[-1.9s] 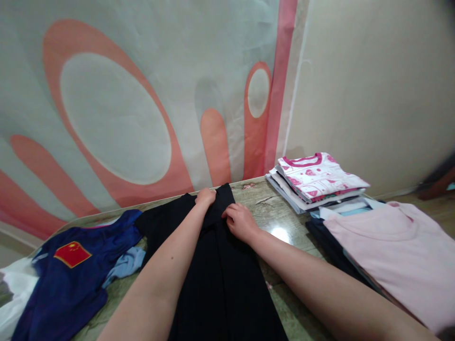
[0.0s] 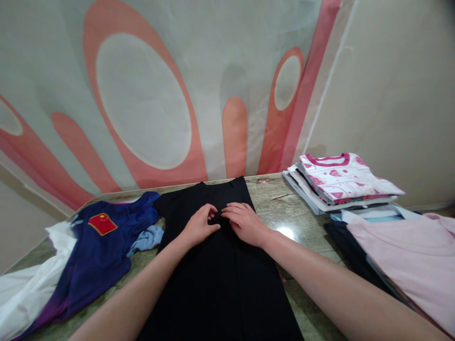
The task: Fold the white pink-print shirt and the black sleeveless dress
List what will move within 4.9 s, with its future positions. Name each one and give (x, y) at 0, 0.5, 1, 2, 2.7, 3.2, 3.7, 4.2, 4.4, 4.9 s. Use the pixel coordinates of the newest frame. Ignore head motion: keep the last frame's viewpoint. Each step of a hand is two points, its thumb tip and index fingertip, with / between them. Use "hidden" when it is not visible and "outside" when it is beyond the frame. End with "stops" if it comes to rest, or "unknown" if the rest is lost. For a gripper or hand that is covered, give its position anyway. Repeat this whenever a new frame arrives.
left hand: (218, 225)/(217, 214) (222, 217)/(219, 208) (219, 215)/(217, 206) (215, 214)/(215, 213) (221, 215)/(218, 208) (219, 214)/(217, 208) (215, 214)/(215, 211) (217, 211)/(216, 207) (212, 210)/(214, 206) (213, 211)/(217, 203)
right hand: (233, 221)/(221, 217) (233, 221)/(219, 214) (234, 220)/(220, 214) (237, 219)/(224, 214) (237, 218)/(223, 210) (238, 216)/(227, 207) (240, 214)/(227, 199) stops

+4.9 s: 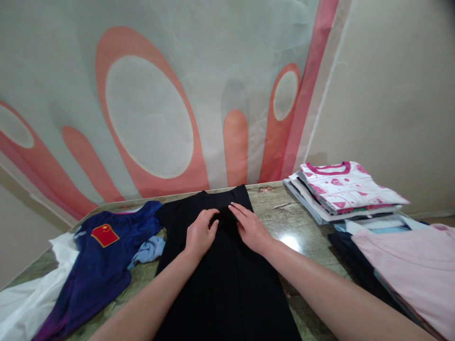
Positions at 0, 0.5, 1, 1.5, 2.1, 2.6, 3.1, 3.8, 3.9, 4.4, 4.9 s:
left hand: (215, 222)/(219, 214) (219, 219)/(221, 212) (210, 211)/(206, 215) (212, 211)/(207, 212) (214, 209)/(208, 201) (212, 205)/(208, 204) (210, 205)/(205, 198) (207, 213)/(201, 200) (208, 218)/(207, 217) (215, 228)/(211, 231) (209, 206)/(207, 205)
right hand: (243, 224)/(229, 208) (243, 224)/(227, 210) (246, 221)/(235, 206) (244, 223)/(232, 215) (241, 228)/(228, 225) (241, 228)/(229, 225) (241, 227)/(227, 224) (241, 231)/(224, 226) stops

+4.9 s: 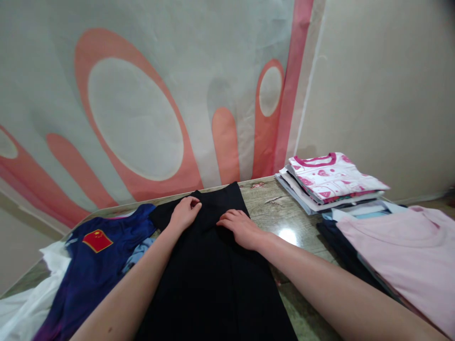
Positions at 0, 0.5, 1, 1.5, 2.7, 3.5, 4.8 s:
left hand: (201, 206)/(200, 205) (222, 193)/(217, 197) (224, 189)/(222, 188) (205, 191)/(204, 197) (232, 199)/(233, 192) (222, 207)/(224, 204) (215, 218)/(217, 221)
right hand: (234, 229)/(217, 226) (232, 229)/(217, 226) (233, 228)/(217, 223) (231, 228)/(217, 225) (243, 209)/(236, 203) (242, 208)/(240, 199) (225, 192)/(227, 194)

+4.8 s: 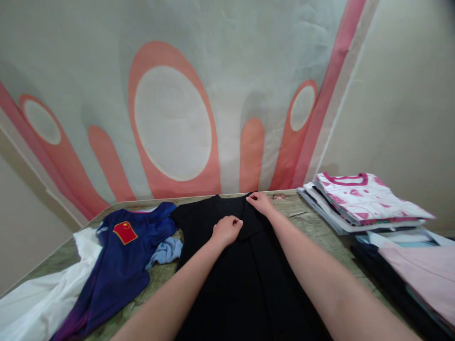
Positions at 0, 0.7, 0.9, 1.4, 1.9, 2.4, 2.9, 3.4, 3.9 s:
black dress: (238, 267) (237, 269) (237, 268) (239, 270) (239, 272) (242, 269) (240, 272) (245, 272) (248, 270)
left hand: (242, 223)/(241, 227) (255, 223)/(253, 212) (270, 239)/(262, 221) (269, 246)/(264, 225) (280, 322)/(278, 276) unknown
right hand: (248, 199)/(249, 201) (252, 197)/(251, 198) (256, 195)/(251, 193) (243, 208)/(240, 200) (244, 208)/(241, 200) (252, 204)/(249, 197) (265, 199)/(267, 201) (272, 195)/(272, 196) (254, 207)/(257, 199)

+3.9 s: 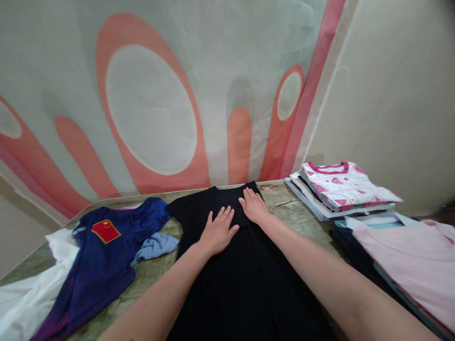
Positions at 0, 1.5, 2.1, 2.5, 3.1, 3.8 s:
left hand: (238, 224)/(236, 209) (239, 263)/(240, 262) (156, 209)/(158, 213) unknown
right hand: (241, 198)/(244, 190) (241, 200)/(244, 191) (241, 201)/(243, 191) (241, 201)/(243, 191) (241, 199)/(243, 190) (237, 262)/(231, 238)

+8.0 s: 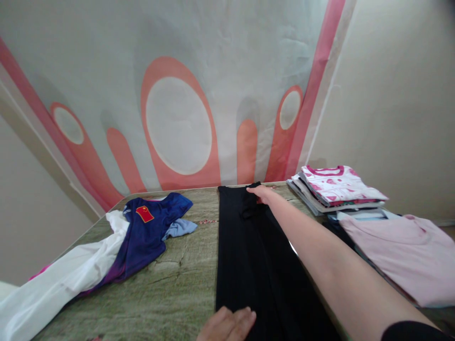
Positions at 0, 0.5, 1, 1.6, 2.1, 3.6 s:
black dress: (252, 248) (254, 247) (255, 245) (255, 243) (256, 244) (247, 236)
right hand: (247, 187)/(249, 188) (258, 192)/(256, 188) (255, 285)/(243, 259) (256, 283)/(244, 259) (256, 283)/(244, 259) (257, 275)/(244, 253)

